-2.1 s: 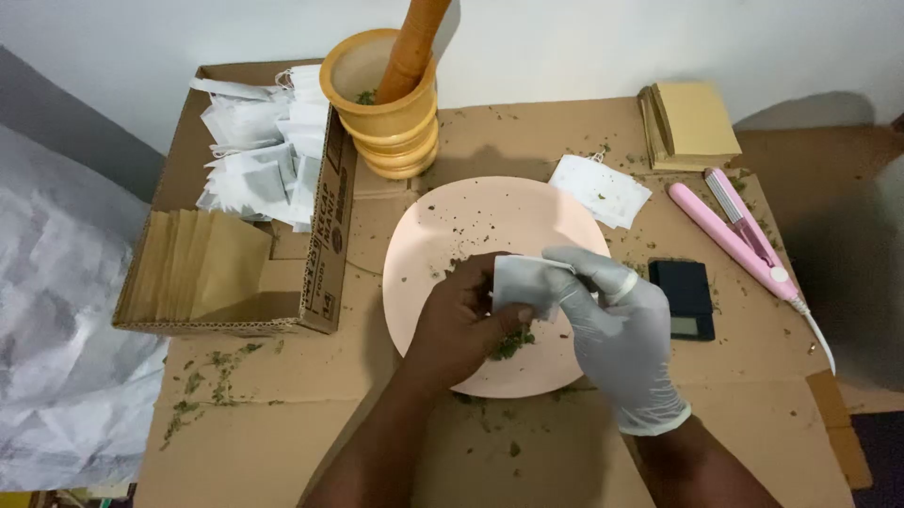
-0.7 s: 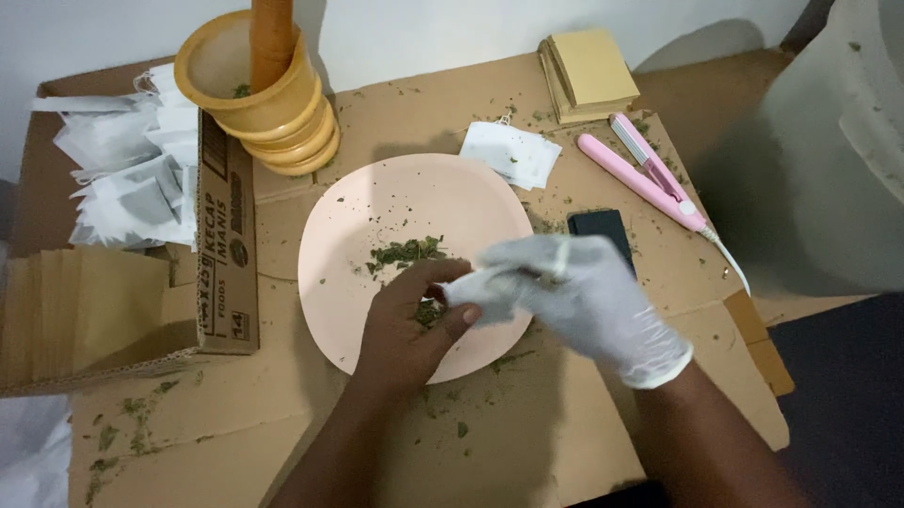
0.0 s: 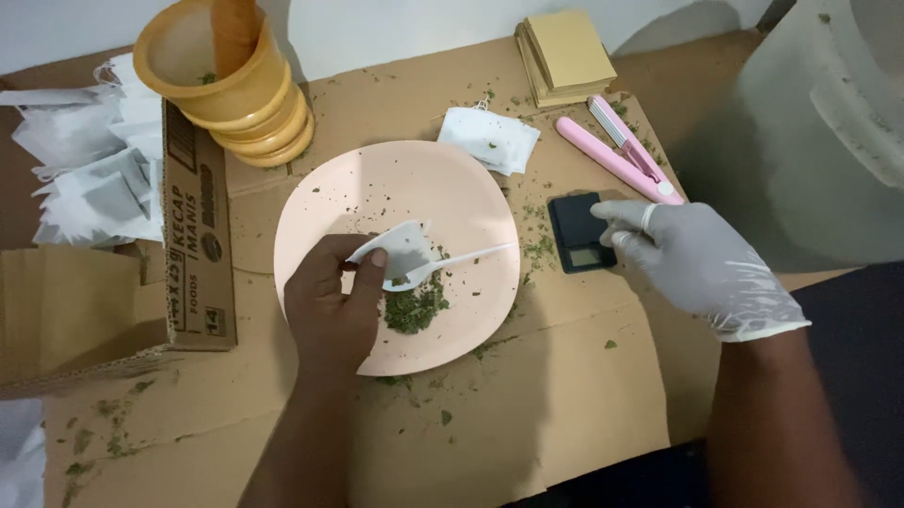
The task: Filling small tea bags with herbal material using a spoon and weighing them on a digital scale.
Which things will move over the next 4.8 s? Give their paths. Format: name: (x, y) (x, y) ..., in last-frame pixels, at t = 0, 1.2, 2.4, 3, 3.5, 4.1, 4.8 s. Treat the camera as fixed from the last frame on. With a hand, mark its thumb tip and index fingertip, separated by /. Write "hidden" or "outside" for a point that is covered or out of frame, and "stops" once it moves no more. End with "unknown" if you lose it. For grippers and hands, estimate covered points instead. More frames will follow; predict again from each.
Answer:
white tea bag: (397, 250) (425, 265) (434, 273) (580, 214) (589, 214) (587, 217) (580, 221)
left hand: (376, 255)/(375, 248) (404, 267)/(409, 260) (425, 276)/(420, 266) stops
right hand: (620, 236)/(597, 208) (513, 254)/(501, 209) (459, 265)/(449, 243) (602, 186)/(590, 189) (608, 190)/(607, 206) (611, 192)/(614, 178) (599, 187)/(595, 171)

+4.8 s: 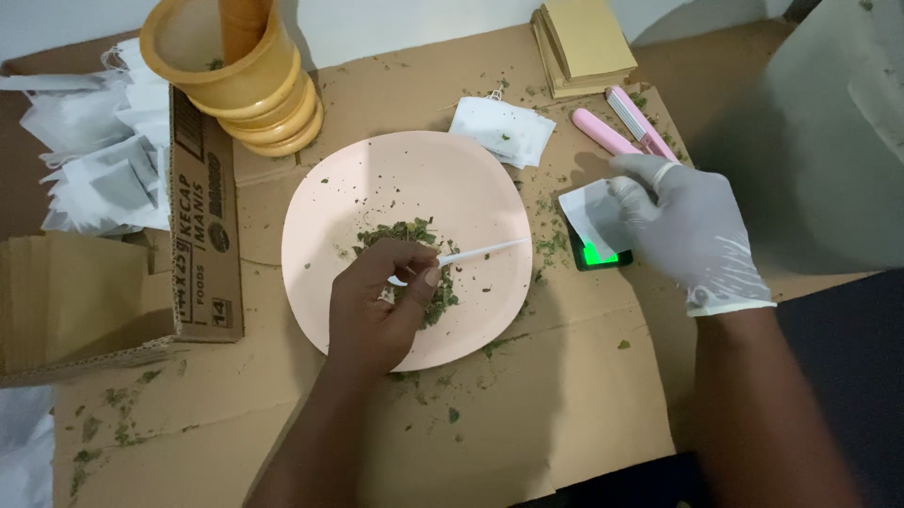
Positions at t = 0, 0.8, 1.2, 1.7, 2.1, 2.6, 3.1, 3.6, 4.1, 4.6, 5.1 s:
right hand: (618, 182)/(613, 166) (673, 157)/(653, 145) (672, 155)/(660, 143) (647, 219)/(649, 189) (651, 255)/(648, 226) (644, 259)/(645, 241) (644, 238)/(653, 225) (647, 229)/(655, 216) (648, 229)/(658, 213) (605, 183)/(591, 154) (605, 182)/(578, 165)

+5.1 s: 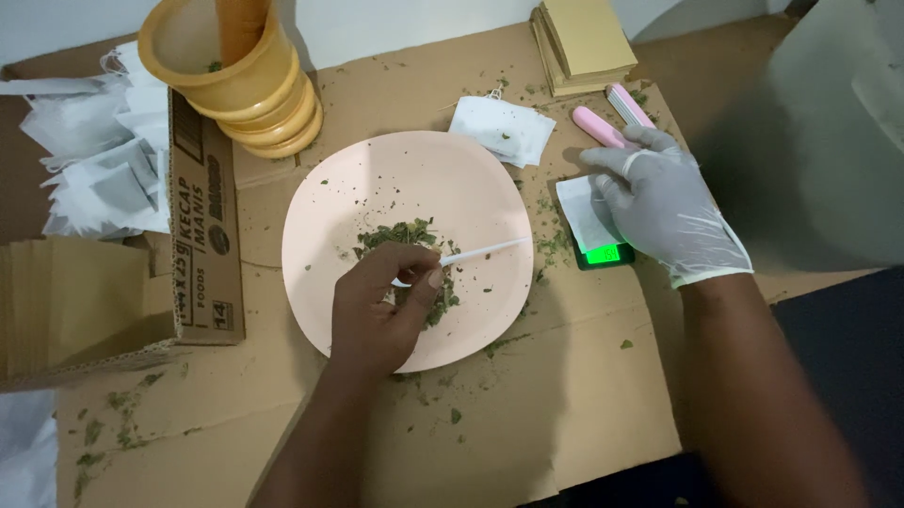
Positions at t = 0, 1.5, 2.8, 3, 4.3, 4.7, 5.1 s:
white tea bag: (592, 213) (412, 271) (348, 247) (352, 247) (395, 263) (388, 262) (400, 244)
white plastic spoon: (460, 255) hidden (449, 253) (437, 252) (472, 238) (475, 239) (487, 228)
left hand: (436, 275)/(438, 266) (430, 265)/(426, 264) (342, 233)/(353, 244) (341, 231)/(355, 239) (393, 255)/(399, 236) (385, 252)/(380, 213) (396, 260)/(378, 217)
right hand: (605, 180)/(578, 163) (455, 251)/(440, 213) (477, 254)/(473, 243) (477, 252)/(469, 241) (506, 245)/(502, 224) (505, 243)/(504, 225) (518, 234)/(514, 215)

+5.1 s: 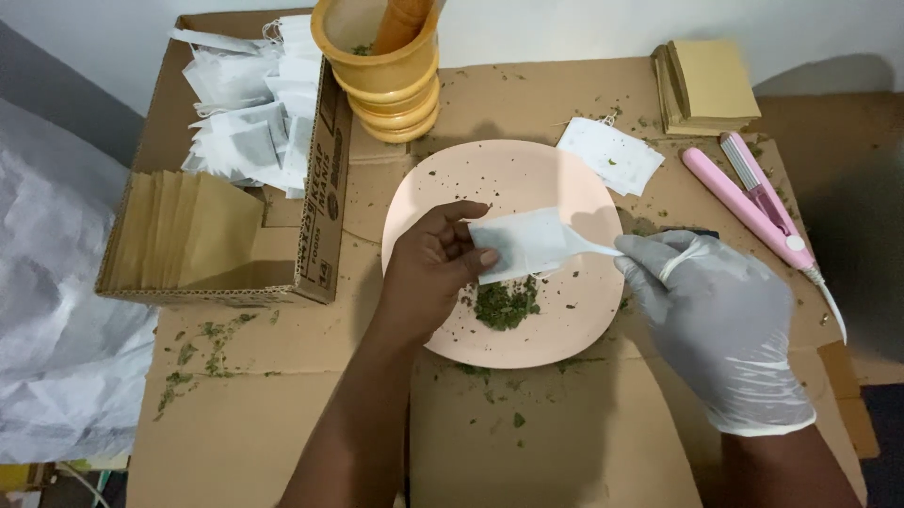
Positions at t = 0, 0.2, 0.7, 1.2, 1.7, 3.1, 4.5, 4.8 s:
white tea bag: (518, 243) (524, 252) (526, 260) (524, 257) (516, 250) (507, 231) (526, 230) (535, 232)
white plastic spoon: (585, 246) (579, 257) (580, 267) (578, 265) (575, 257) (590, 240) hidden hidden
left hand: (494, 257)/(485, 214) (496, 258)/(500, 231) (498, 260)/(502, 230) (497, 255)/(499, 228) (487, 248)/(491, 222) (475, 238)/(472, 208) (542, 257)/(529, 225) (515, 252)/(520, 231)
right hand: (624, 257)/(621, 238) (613, 265)/(610, 256) (601, 275)/(596, 258) (598, 270)/(589, 263) (609, 268)/(599, 260) (629, 255)/(615, 241) (557, 258)/(554, 242) (564, 254)/(559, 245)

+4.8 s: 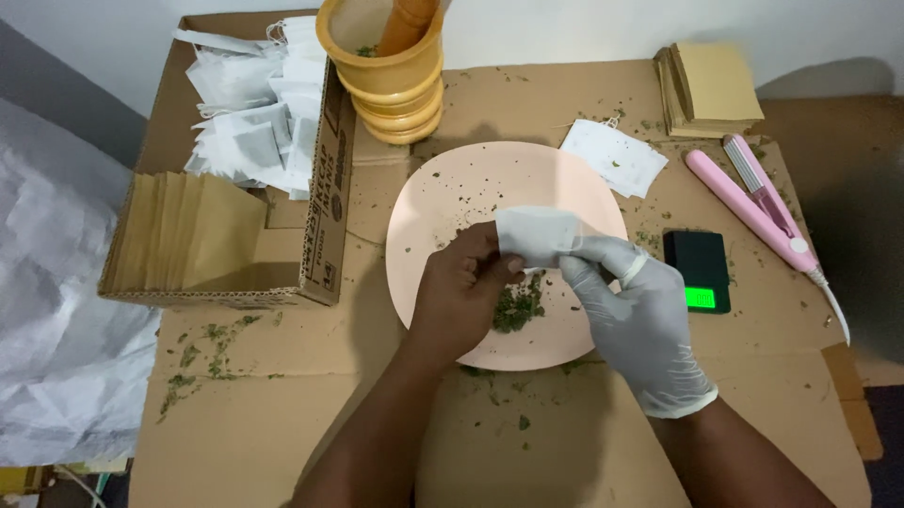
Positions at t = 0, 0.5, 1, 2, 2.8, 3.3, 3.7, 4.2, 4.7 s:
white tea bag: (537, 236) (543, 239) (561, 251) (546, 266) (518, 257) stops
left hand: (517, 255)/(522, 234) (534, 265)/(531, 240) (550, 279)/(552, 255) (542, 267)/(531, 245) (506, 259)/(502, 245) (506, 260)/(500, 246) (508, 262)/(504, 246) stops
right hand: (566, 257)/(561, 249) (600, 244)/(604, 210) (582, 252)/(596, 221) (576, 263)/(585, 237) (743, 272)/(725, 239) (740, 274)/(709, 234) (721, 267)/(702, 238) stops

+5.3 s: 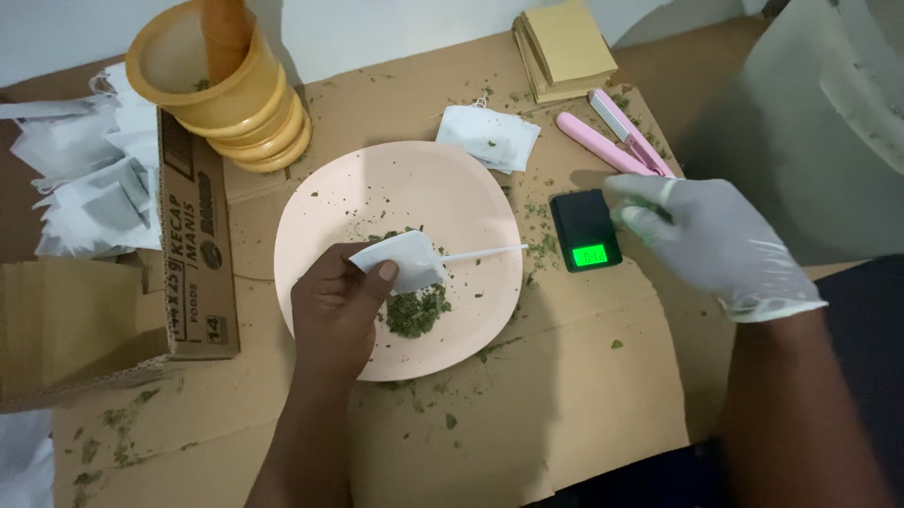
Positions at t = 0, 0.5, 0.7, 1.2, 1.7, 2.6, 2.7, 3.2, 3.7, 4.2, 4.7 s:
white tea bag: (403, 262) (402, 260) (402, 260) (404, 261) (420, 269) (507, 221) (551, 196) (590, 195) (590, 207) stops
left hand: (390, 267)/(384, 252) (390, 266)/(385, 252) (389, 266)/(386, 252) (392, 267)/(387, 254) (407, 269)/(406, 264) (407, 270)/(415, 253) (409, 268)/(413, 257) stops
right hand: (627, 211)/(610, 182) (626, 232)/(606, 205) (622, 232)/(603, 207) (619, 237)/(601, 213) (490, 268)/(476, 234) (523, 222)/(528, 174) (572, 182)/(571, 112) (610, 180)/(610, 149) (601, 200)/(612, 176) (638, 162)/(649, 146) (677, 139)/(683, 122)

